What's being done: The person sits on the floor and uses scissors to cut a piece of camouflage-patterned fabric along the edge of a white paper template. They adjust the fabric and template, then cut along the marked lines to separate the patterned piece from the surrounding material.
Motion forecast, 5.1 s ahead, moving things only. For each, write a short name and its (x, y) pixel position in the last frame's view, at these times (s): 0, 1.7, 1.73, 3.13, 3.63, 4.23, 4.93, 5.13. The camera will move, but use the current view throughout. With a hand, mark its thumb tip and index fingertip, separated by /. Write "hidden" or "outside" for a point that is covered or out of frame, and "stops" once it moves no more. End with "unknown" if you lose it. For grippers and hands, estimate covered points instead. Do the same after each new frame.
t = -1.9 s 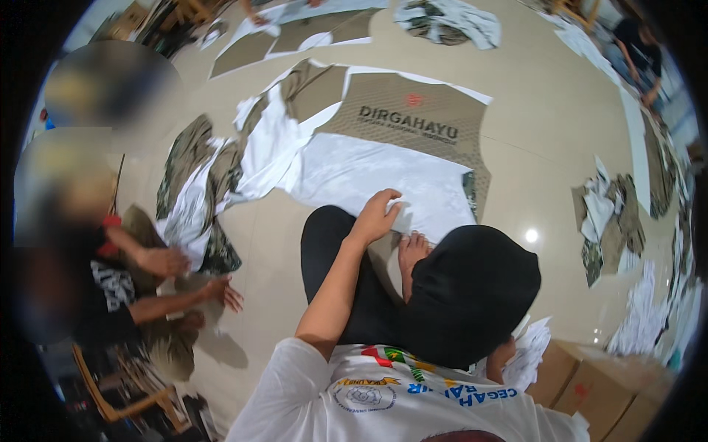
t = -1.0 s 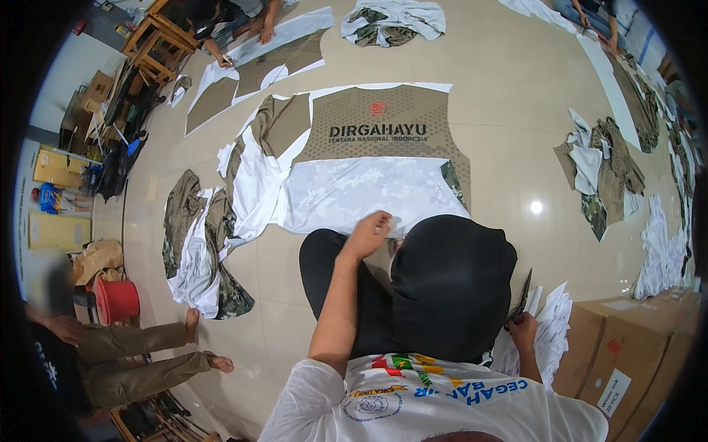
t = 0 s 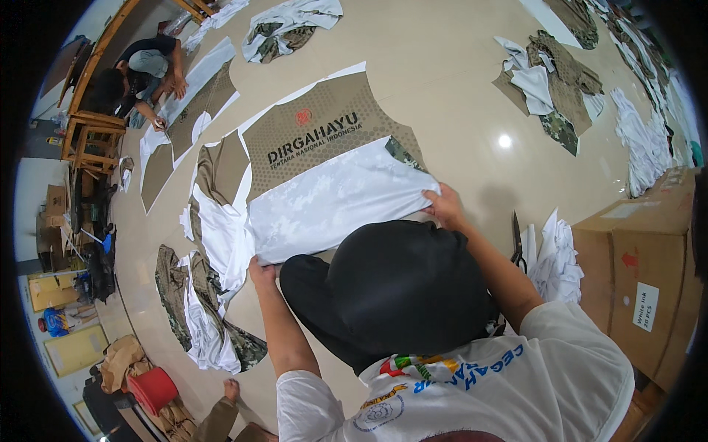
khaki camouflage printed fabric sheet with white margins: (299, 182) (328, 109) (326, 109) (362, 163) (360, 165) (371, 178) (358, 155) (359, 153)
left hand: (255, 252)/(259, 248) (240, 197)/(249, 207) (246, 198)/(256, 210) (266, 182)/(249, 175) (263, 195)/(248, 183) (273, 137)/(260, 124) (315, 224)/(314, 219) (299, 214)/(299, 209)
right hand: (425, 192)/(424, 188) (531, 66)/(529, 64) (529, 68)/(527, 66) (471, 98)/(473, 89) (488, 103)/(492, 94) (427, 66)/(429, 52) (462, 144)/(458, 139) (458, 134)/(454, 130)

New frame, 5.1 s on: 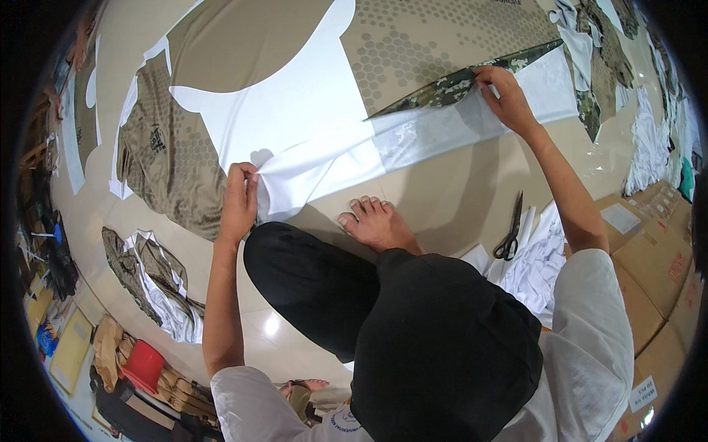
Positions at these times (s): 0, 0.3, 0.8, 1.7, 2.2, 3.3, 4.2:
khaki camouflage printed fabric sheet with white margins: (341, 94) (343, 88) (341, 82) (342, 83) (343, 82) (343, 81) (338, 64)
left hand: (253, 177)/(253, 170) (223, 132)/(224, 118) (227, 106)/(227, 96) (227, 95)/(226, 86) (227, 94)/(226, 84) (312, 74)/(282, 51) (338, 96)/(305, 74)
right hand: (483, 83)/(480, 76) (479, 40)/(478, 31) (460, 25)/(459, 14) (461, 22)/(459, 14) (462, 21)/(460, 14) (368, 58)/(378, 28) (366, 117)/(381, 81)

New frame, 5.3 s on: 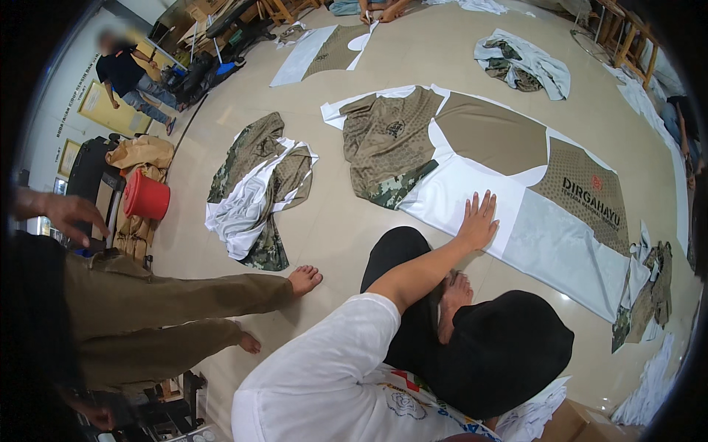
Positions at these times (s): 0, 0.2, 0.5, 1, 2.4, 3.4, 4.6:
khaki camouflage printed fabric sheet with white margins: (503, 182) (503, 182) (503, 182) (503, 182) (508, 197) (505, 203) (502, 211)
left hand: (497, 225)/(491, 198) (490, 228)/(483, 200) (492, 237)/(486, 222) (473, 253)/(477, 258) (492, 251)/(489, 258) (495, 255)/(492, 263) (497, 256)/(493, 263)
right hand: (530, 382)/(540, 382) (513, 394)/(522, 396) (504, 392)/(513, 395) (509, 396)/(507, 399) (482, 294)/(472, 310) (483, 286)/(476, 299) (483, 286)/(474, 301)

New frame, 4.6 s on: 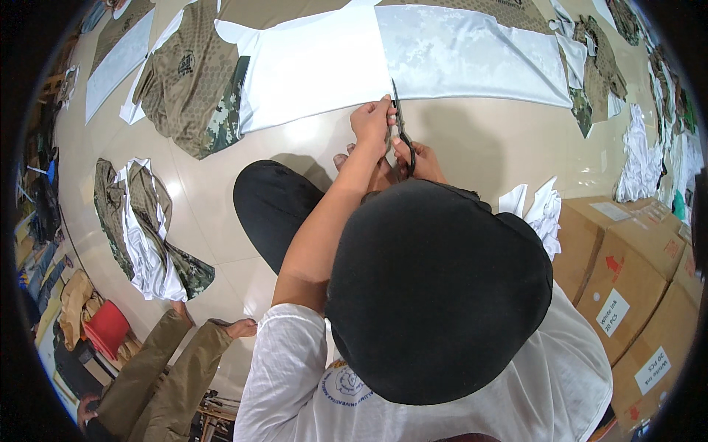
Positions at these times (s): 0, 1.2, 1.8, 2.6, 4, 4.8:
black tailor scissors: (402, 128) (401, 130) (399, 115) (398, 114) (393, 97) (394, 88)
left hand: (389, 96)/(390, 105) (381, 94)/(388, 106) (380, 96)/(382, 107) (379, 97)/(382, 109) stops
right hand: (395, 138)/(398, 156) (395, 142)/(400, 160) (391, 126)/(397, 142) (390, 124)/(397, 140) (386, 108)/(392, 125) (385, 98)/(391, 113)

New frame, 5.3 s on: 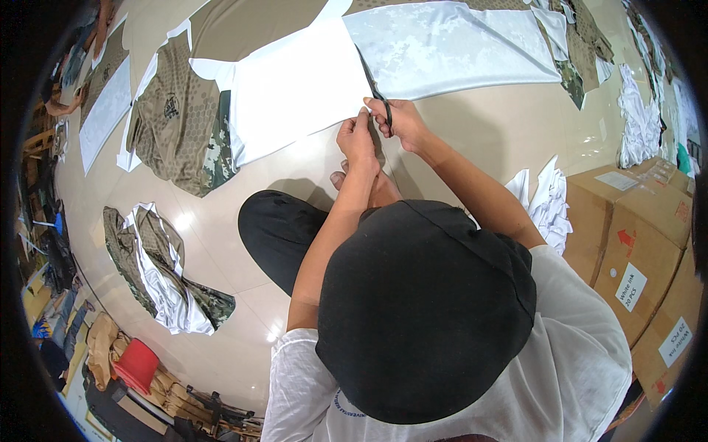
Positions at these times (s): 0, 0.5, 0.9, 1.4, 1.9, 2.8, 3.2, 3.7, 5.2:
black tailor scissors: (375, 92) (376, 93) (369, 79) (369, 78) (367, 71) (364, 64) (364, 58) (361, 54) (373, 60)
left hand: (362, 108)/(365, 121) (363, 108)/(365, 121) (363, 110)/(369, 123) (364, 110)/(371, 123) (363, 110)/(370, 122) (365, 111)/(371, 123) (365, 111)/(372, 124) (365, 110)/(366, 124) (306, 96)/(313, 104)
right hand: (366, 101)/(374, 113) (366, 105)/(374, 116) (363, 86)/(373, 101) (361, 86)/(371, 98) (360, 80)/(369, 94) (354, 75)/(368, 84) (353, 67)/(364, 79) (350, 62)/(361, 73) (365, 65)/(372, 85)

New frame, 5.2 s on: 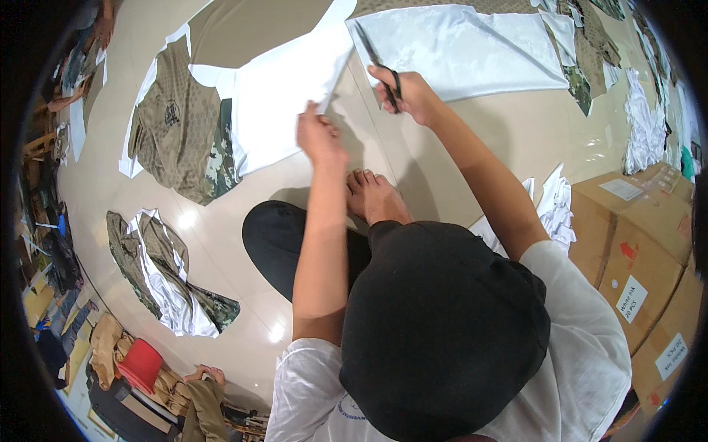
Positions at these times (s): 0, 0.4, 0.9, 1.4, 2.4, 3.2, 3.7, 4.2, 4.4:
khaki camouflage printed fabric sheet with white margins: (330, 53) (327, 24) (388, 78) (387, 86) (387, 91) (398, 92) stops
black tailor scissors: (379, 66) (485, 65) (534, 86) (493, 124) (477, 124) (424, 180) (417, 173) (416, 160) (416, 160)
left hand: (310, 102)/(317, 110) (278, 103)/(252, 92) (347, 151)/(335, 145) (283, 159)/(253, 147) (341, 135)/(294, 92) (401, 139)/(395, 120) (394, 139)/(392, 129) stops
right hand: (371, 72)/(378, 91) (477, 86)/(497, 87) (536, 106)/(545, 102) (482, 140)/(489, 152) (473, 145)/(492, 141) (421, 198)/(421, 209) (412, 180)/(410, 198) (409, 169)/(408, 189) (409, 169)/(407, 188)

